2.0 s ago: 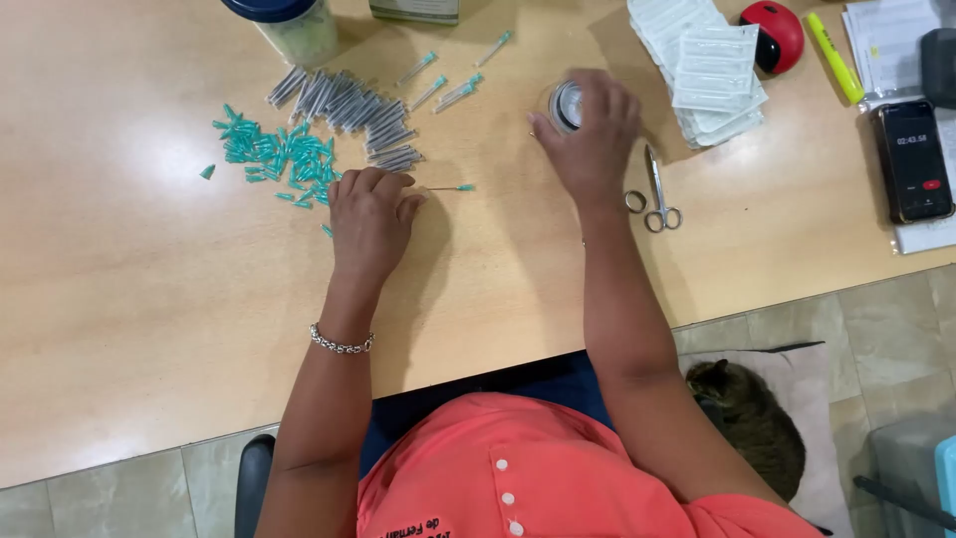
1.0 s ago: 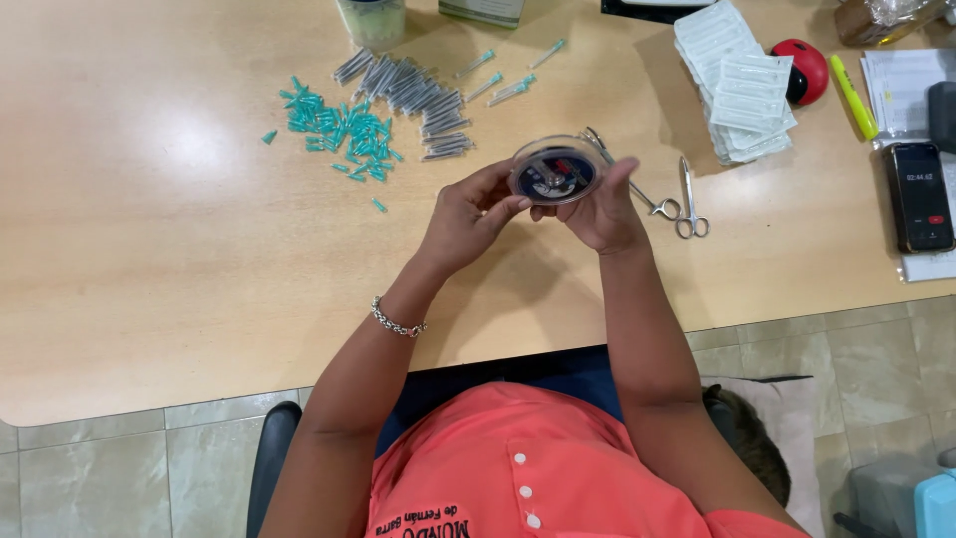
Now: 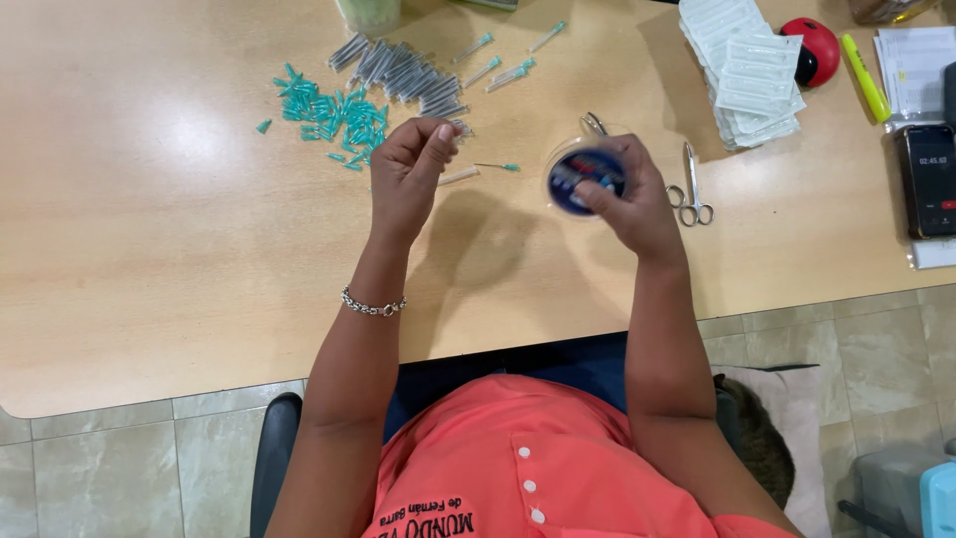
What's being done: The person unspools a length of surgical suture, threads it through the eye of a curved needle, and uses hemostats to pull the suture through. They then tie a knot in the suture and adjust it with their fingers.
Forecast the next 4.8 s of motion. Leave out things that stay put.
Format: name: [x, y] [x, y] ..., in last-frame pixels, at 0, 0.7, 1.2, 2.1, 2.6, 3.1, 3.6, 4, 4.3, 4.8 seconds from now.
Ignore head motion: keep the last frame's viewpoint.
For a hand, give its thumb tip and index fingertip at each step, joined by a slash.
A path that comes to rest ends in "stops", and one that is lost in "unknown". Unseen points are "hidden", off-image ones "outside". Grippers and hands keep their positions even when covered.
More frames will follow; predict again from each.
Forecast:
clear spool with blue label: [586, 178] [572, 232] [634, 198] [688, 217] [632, 256] [612, 249] [606, 240] [580, 167] [531, 165] [531, 165]
length of thin suture thread: hidden hidden [539, 178] [439, 107] [384, 178] [442, 211] [385, 245] [417, 226] [415, 233] [416, 235]
left hand: [448, 125]/[460, 128] [535, 238]/[557, 188] [487, 182]/[492, 178] [169, 73]/[219, 35] unknown
right hand: [570, 189]/[590, 150] [562, 244]/[559, 205] [624, 204]/[646, 157] [677, 227]/[690, 182] [609, 230]/[601, 222] [586, 227]/[583, 222] [582, 213]/[578, 209] [561, 136]/[563, 136] [591, 143]/[592, 127] [703, 229]/[708, 217]

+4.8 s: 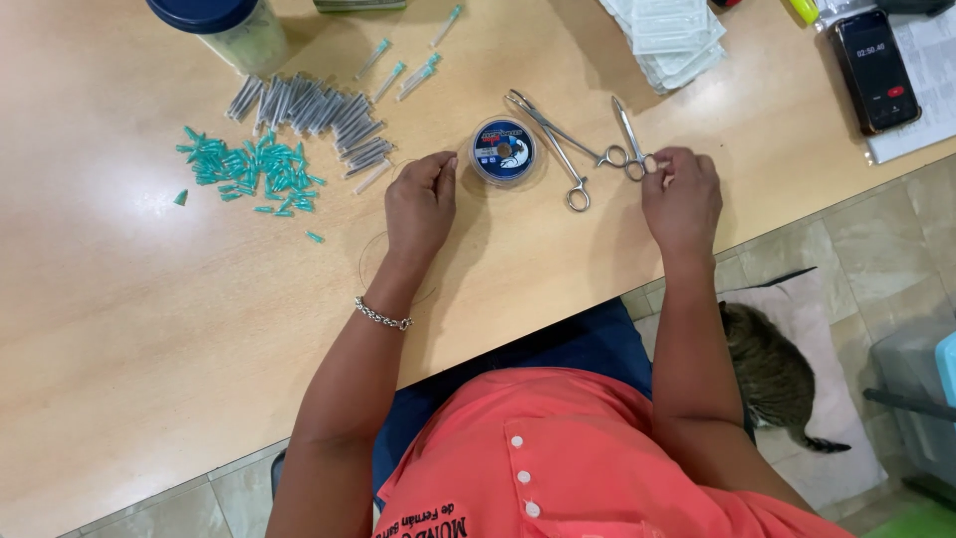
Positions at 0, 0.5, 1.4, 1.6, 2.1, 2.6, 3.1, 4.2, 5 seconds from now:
small steel scissors: [633, 143] [655, 150] [516, 196] [531, 187] [451, 193] [534, 148] [627, 136] [620, 143] [620, 143]
length of thin suture thread: [361, 262] [362, 259] [361, 260] [361, 260] [355, 262] [424, 279] [425, 283] [423, 281] [358, 256]
left hand: [453, 161]/[456, 154] [449, 159]/[452, 152] [451, 160]/[455, 155] [444, 155]/[449, 149] [400, 152]/[415, 151] [383, 148]/[401, 149] [387, 144]/[401, 142] [393, 137]/[403, 133] [420, 152]/[433, 155]
right hand: [651, 176]/[654, 163] [656, 169]/[667, 163] [529, 216]/[538, 194] [543, 209]/[554, 200] [460, 183]/[460, 216] [529, 168]/[531, 154] [623, 155]/[627, 140] [473, 94]/[479, 75] [435, 134]/[433, 137]

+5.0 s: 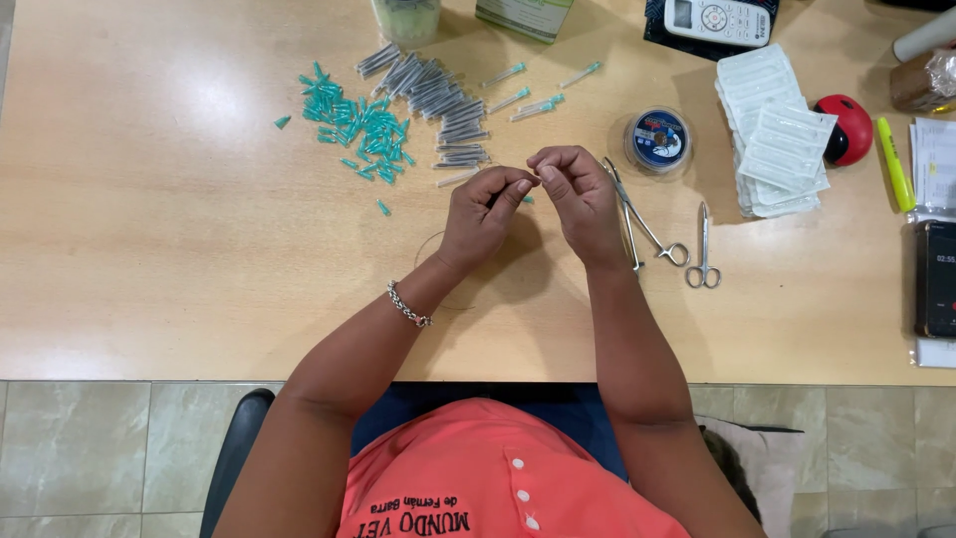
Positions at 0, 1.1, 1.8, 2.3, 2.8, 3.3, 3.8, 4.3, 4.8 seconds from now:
needle with teal hub: [527, 199] [527, 199] [527, 199] [527, 199] [508, 165] [489, 134] [488, 137] stops
length of thin suture thread: [426, 245] [511, 266] [529, 282] [547, 254] [571, 237] [534, 265] stops
left hand: [525, 178]/[535, 185] [527, 174]/[526, 171] [522, 171]/[520, 173] [521, 172]/[520, 172] [533, 204]/[525, 188] [478, 135]/[480, 131] stops
right hand: [547, 168]/[543, 169] [536, 175]/[533, 173] [534, 176]/[532, 175] [563, 173]/[564, 169] [602, 145]/[602, 145] [535, 168]/[541, 163] stops

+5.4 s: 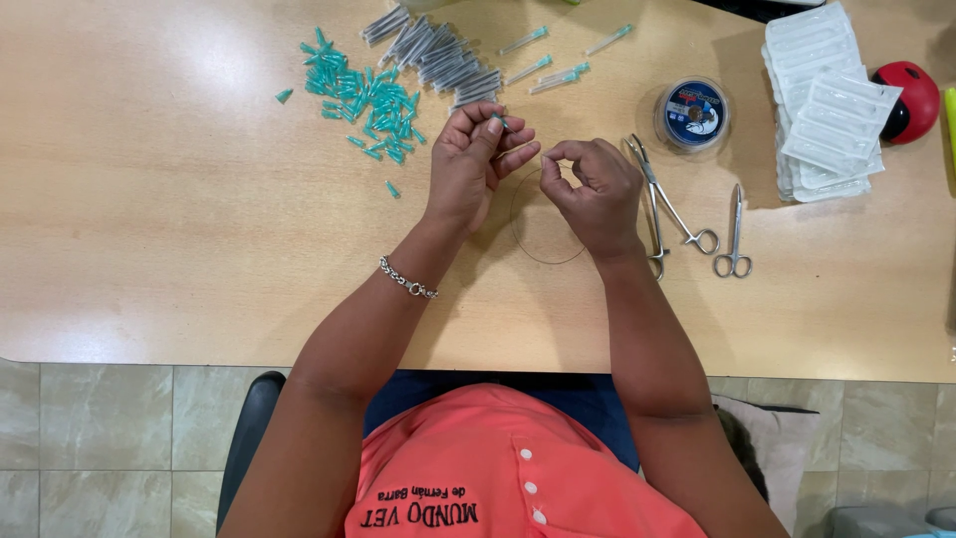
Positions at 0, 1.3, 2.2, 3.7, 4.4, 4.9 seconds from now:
needle with teal hub: [503, 123] [506, 127] [503, 120] [539, 150] [555, 172] [555, 186]
length of thin suture thread: [545, 260] [544, 260] [545, 259] [548, 239] [607, 133] [534, 128]
left hand: [494, 121]/[498, 110] [496, 121]/[498, 110] [494, 116]/[495, 105] [537, 152]/[536, 135] [554, 174]/[557, 161] [555, 177]/[559, 166]
right hand: [549, 155]/[552, 155] [540, 151]/[545, 145] [544, 151]/[551, 153] [564, 150]/[564, 139] [738, 107]/[725, 111] [553, 157]/[558, 142]

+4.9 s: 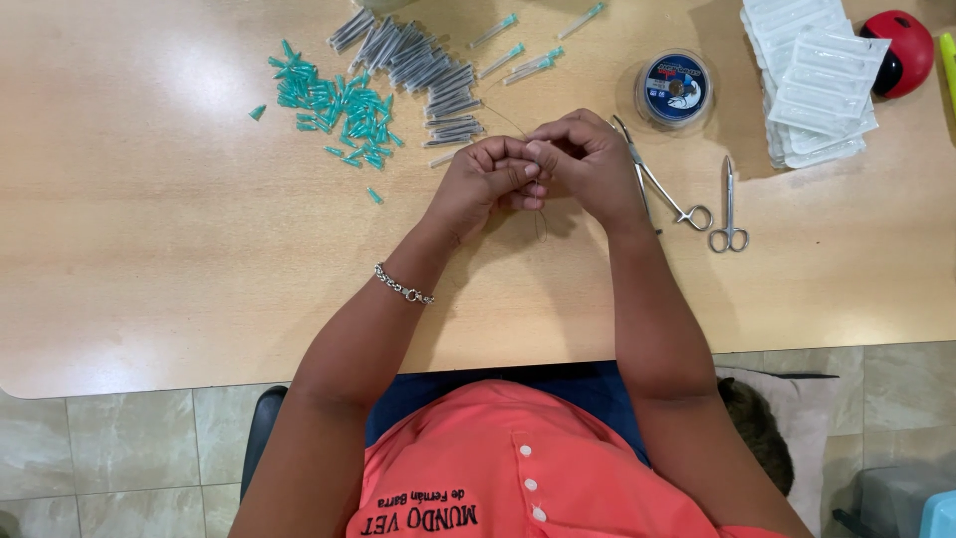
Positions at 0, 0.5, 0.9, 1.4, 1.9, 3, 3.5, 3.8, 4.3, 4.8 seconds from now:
long steel hemostat: [653, 182] [653, 182] [653, 182] [653, 182] [653, 182] [653, 182] [653, 182] [653, 182] [699, 255] [647, 257]
needle with teal hub: [535, 176] [540, 170] [538, 166] [536, 163] [537, 165] [537, 163] [499, 148] [501, 140] [508, 140] [519, 135]
length of thin suture thread: [508, 120] [547, 151] [569, 108] [558, 131] [565, 119] [542, 145] [569, 135] [576, 171] [574, 168] [565, 166]
left hand: [535, 167]/[538, 156] [540, 173]/[543, 159] [539, 172]/[541, 157] [536, 170]/[537, 155] [537, 168]/[540, 153] [536, 169]/[539, 155] [496, 144]/[494, 133] [491, 137]/[484, 128] [504, 148]/[494, 137] [510, 145]/[503, 133]
right hand: [530, 148]/[534, 131] [559, 132]/[561, 131] [620, 93]/[619, 96] [565, 124]/[570, 132] [568, 110]/[568, 117] [539, 138]/[541, 141] [545, 188]/[540, 171] [682, 226]/[699, 204] [642, 251]/[682, 214] [656, 272]/[688, 250]

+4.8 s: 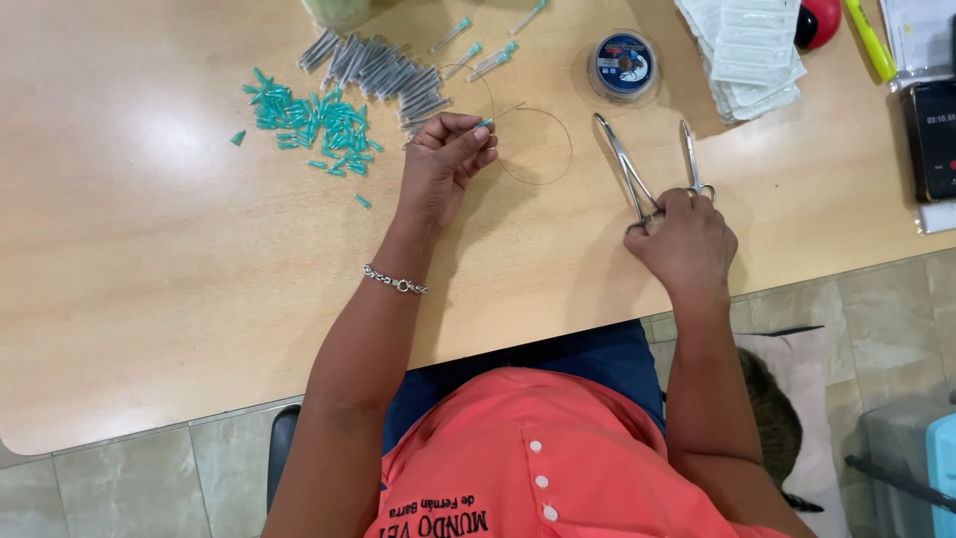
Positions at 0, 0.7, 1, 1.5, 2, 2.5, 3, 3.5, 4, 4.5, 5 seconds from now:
long steel hemostat: [627, 173] [535, 191] [509, 183] [506, 181] [505, 181] [509, 183] [510, 184] [510, 182] [515, 180] [533, 193] [633, 160]
needle with teal hub: [491, 121] [488, 118] [495, 125] [496, 124] [495, 125] [496, 125] [497, 126] [494, 130] [499, 129] [510, 132] [487, 127]
left hand: [484, 131]/[476, 122] [480, 127]/[473, 121] [486, 132]/[481, 127] [485, 132]/[478, 128] [484, 130]/[487, 132] [485, 132]/[488, 135] [484, 131]/[486, 136] [484, 135]/[489, 137] [491, 133]/[492, 137] [496, 141]/[503, 137] [475, 129]/[487, 126]
right hand: [637, 232]/[662, 209] [534, 268]/[535, 255] [510, 258]/[517, 248] [505, 249]/[518, 250] [503, 249]/[517, 253] [502, 262]/[524, 256] [498, 253]/[521, 256] [517, 254]/[521, 269] [498, 245]/[539, 250] [518, 271]/[537, 259] [614, 223]/[655, 195]

